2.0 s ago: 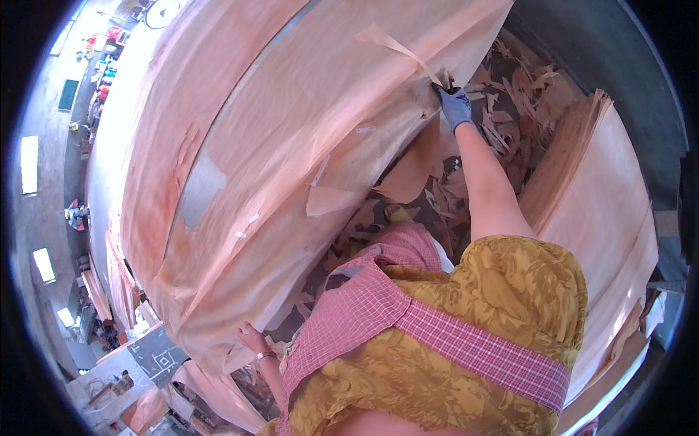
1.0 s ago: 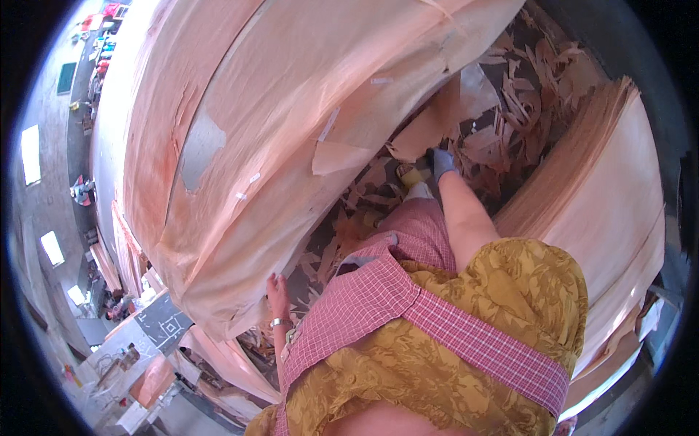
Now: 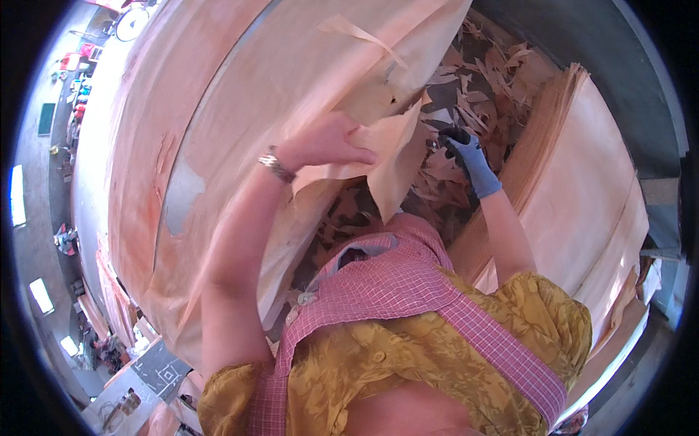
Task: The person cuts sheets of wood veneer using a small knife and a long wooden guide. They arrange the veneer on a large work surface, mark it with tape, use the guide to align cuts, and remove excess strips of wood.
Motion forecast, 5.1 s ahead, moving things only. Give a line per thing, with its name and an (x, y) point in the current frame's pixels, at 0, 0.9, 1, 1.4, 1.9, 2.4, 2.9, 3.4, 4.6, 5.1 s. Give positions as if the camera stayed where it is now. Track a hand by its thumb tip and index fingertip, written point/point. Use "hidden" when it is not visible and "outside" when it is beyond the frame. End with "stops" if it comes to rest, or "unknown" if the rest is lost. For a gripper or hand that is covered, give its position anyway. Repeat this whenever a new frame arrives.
small knife: (446, 135) (404, 120) (395, 129) (381, 145) (417, 129) (359, 114) (356, 118) (234, 83) (218, 98) (182, 153)
irregular wood veneer piece: (388, 158) (275, 199) (277, 220) (278, 270) (253, 255) (229, 207) (234, 215) (225, 210) (239, 196) (232, 197)
left hand: (371, 161)/(350, 150) (187, 210)/(181, 177) (175, 240)/(163, 203) (127, 307)/(127, 274) (114, 269)/(105, 244) (128, 239)/(128, 233) (136, 246)/(136, 243) (169, 273)/(167, 273) (179, 252)/(178, 251) (179, 235)/(166, 240)
right hand: (445, 137)/(442, 129) (402, 130)/(400, 114) (396, 138)/(394, 122) (379, 153)/(377, 137) (413, 133)/(411, 122) (353, 140)/(357, 105) (354, 134)/(353, 112) (242, 89)/(239, 77) (223, 99)/(212, 86) (189, 158)/(182, 155)

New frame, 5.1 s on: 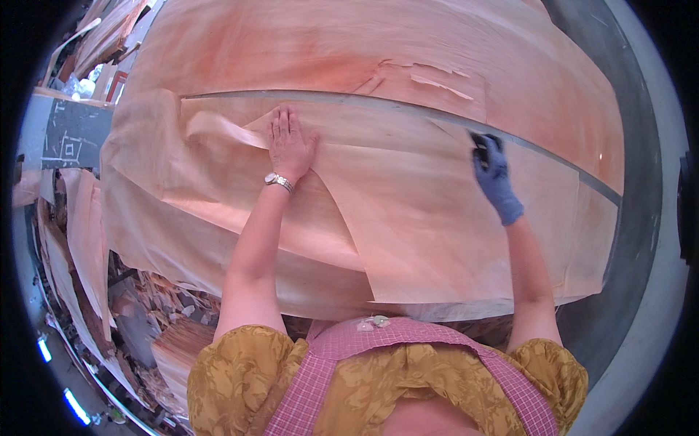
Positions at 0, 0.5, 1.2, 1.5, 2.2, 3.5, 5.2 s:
small knife: (477, 142) (308, 105) (322, 140) (378, 198) (450, 210) (482, 301) (223, 289)
irregular wood veneer piece: (410, 202) (399, 197) (418, 203) (416, 202) (444, 217) (295, 194) (295, 194)
left hand: (316, 132)/(295, 108) (298, 121)/(293, 101) (314, 131)/(314, 110) (334, 143)/(319, 116) (452, 165)/(458, 141) (453, 160)/(452, 134) (195, 349)/(193, 338)
right hand: (472, 154)/(474, 141) (318, 118)/(322, 109) (334, 162)/(336, 149) (390, 211)/(390, 197) (464, 211)/(463, 205) (494, 301)/(493, 288) (233, 296)/(224, 288)

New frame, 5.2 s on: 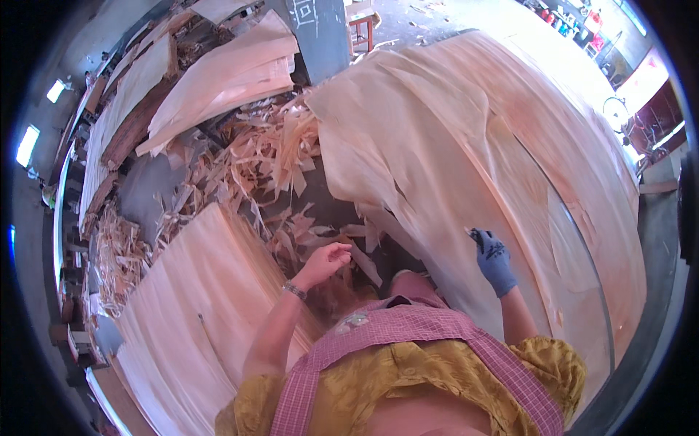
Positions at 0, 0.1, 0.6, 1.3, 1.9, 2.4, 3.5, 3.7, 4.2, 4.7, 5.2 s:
small knife: (474, 234) (443, 215) (350, 102) outside outside outside outside outside outside outside outside
left hand: (349, 258)/(351, 248) (326, 224)/(329, 216) (315, 32)/(318, 32) (340, 3)/(344, 6) outside/(343, 1) outside outside outside outside outside outside
right hand: (482, 244)/(477, 234) (451, 224)/(444, 216) (349, 106)/(352, 103) outside outside (342, 4)/(348, 4) outside outside outside outside outside

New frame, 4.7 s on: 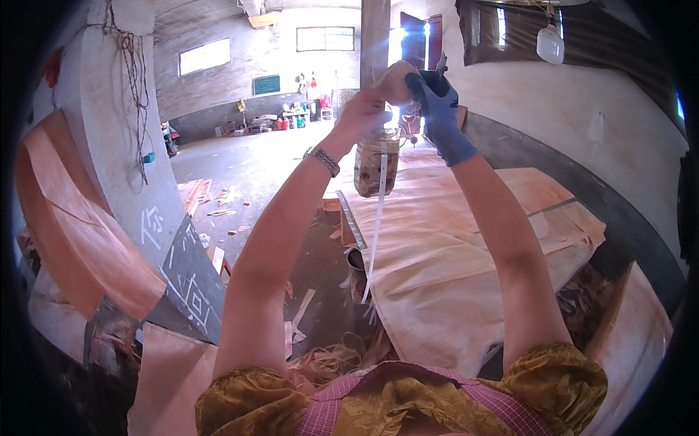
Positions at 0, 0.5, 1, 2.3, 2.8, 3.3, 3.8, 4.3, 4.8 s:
small knife: (440, 68) (449, 75) (449, 83) (452, 101) (461, 100) (443, 78) (438, 78) (444, 83) (439, 90)
tan sponge: (396, 83) (405, 89) (404, 93) (411, 97) (420, 96) (405, 89) (401, 88) (402, 91) (398, 95)
left hand: (390, 118)/(378, 100) (382, 116)/(372, 97) (375, 118)/(360, 101) (363, 102)/(358, 108) (384, 101)/(382, 108) (385, 114)/(384, 113) (373, 98)/(374, 103) (374, 100)/(371, 99) (365, 92)/(362, 88)
right hand: (412, 77)/(414, 78) (420, 85)/(422, 82) (418, 88)/(421, 89) (425, 101)/(425, 100) (436, 102)/(435, 98) (417, 84)/(418, 81) (412, 85)/(412, 84) (417, 87)/(417, 87) (415, 92)/(413, 91)

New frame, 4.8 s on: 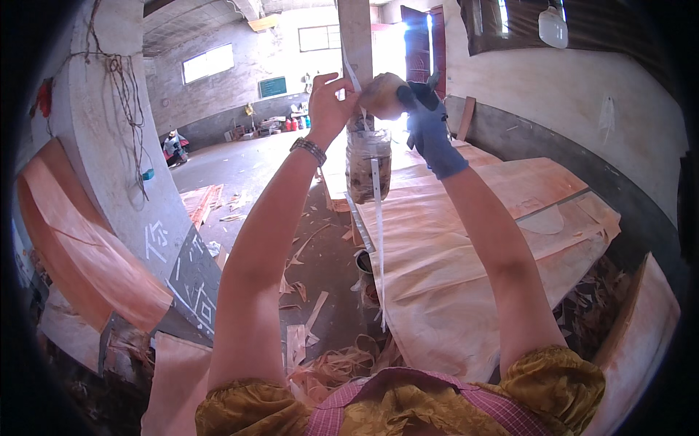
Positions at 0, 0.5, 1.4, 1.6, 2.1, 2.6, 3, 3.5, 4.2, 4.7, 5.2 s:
small knife: (431, 85) (423, 88) (395, 165) (403, 164) (409, 169) (394, 206) (391, 224) (428, 193) (400, 205) (389, 218) (379, 257)
white paper tape strip: (379, 223) (377, 220) (392, 233) (385, 230) (383, 232) (405, 261) (407, 271) (403, 246) (418, 277) (415, 286) (386, 222)
tan sponge: (382, 96) (378, 104) (382, 97) (381, 98) (384, 101) (388, 111) (384, 124) (393, 122) (388, 129) (385, 125) (369, 130)
left hand: (353, 94)/(349, 90) (357, 97)/(354, 95) (394, 97)/(380, 96) (393, 96)/(379, 96) (393, 100)/(380, 99) (398, 112)/(384, 113) (391, 120)/(380, 128) (393, 121)/(381, 126) (386, 140)/(366, 129) (382, 134)/(365, 133) (393, 177)/(370, 162)
right hand: (404, 90)/(403, 88) (399, 99)/(398, 93) (383, 175)/(406, 169) (383, 175)/(402, 172) (386, 186)/(398, 183) (408, 213)/(410, 201) (410, 230)/(409, 216) (424, 183)/(396, 189) (401, 209)/(404, 195) (399, 218)/(403, 198) (398, 258)/(396, 230)

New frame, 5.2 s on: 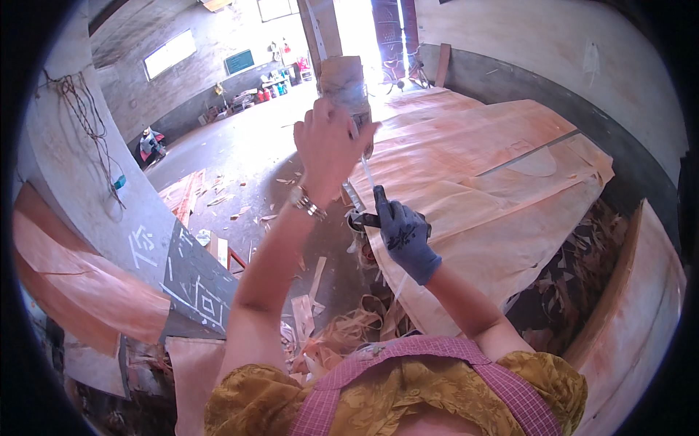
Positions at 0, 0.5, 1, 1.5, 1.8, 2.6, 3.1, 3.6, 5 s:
small knife: (367, 220) (357, 259) (378, 154) (367, 184) (376, 208) (452, 294) (514, 339) (592, 314) (586, 187)
white paper tape strip: (369, 180) (354, 204) (358, 233) (359, 250) (366, 266) (430, 315) (486, 328) (530, 273) (565, 180)
left hand: (369, 130)/(341, 117) (347, 156)/(334, 155) (357, 185)/(354, 186) (347, 177)/(350, 183) (347, 160)/(363, 168) (432, 298)/(430, 306) (465, 293)/(460, 298) (430, 197)/(423, 201) (543, 163)/(539, 166)
right hand: (388, 218)/(382, 187) (374, 255)/(367, 224) (358, 171)/(355, 167) (352, 199)/(348, 197) (359, 206)/(361, 197) (427, 311)/(430, 289) (506, 350)/(499, 352) (588, 323)/(587, 323) (585, 188)/(581, 190)

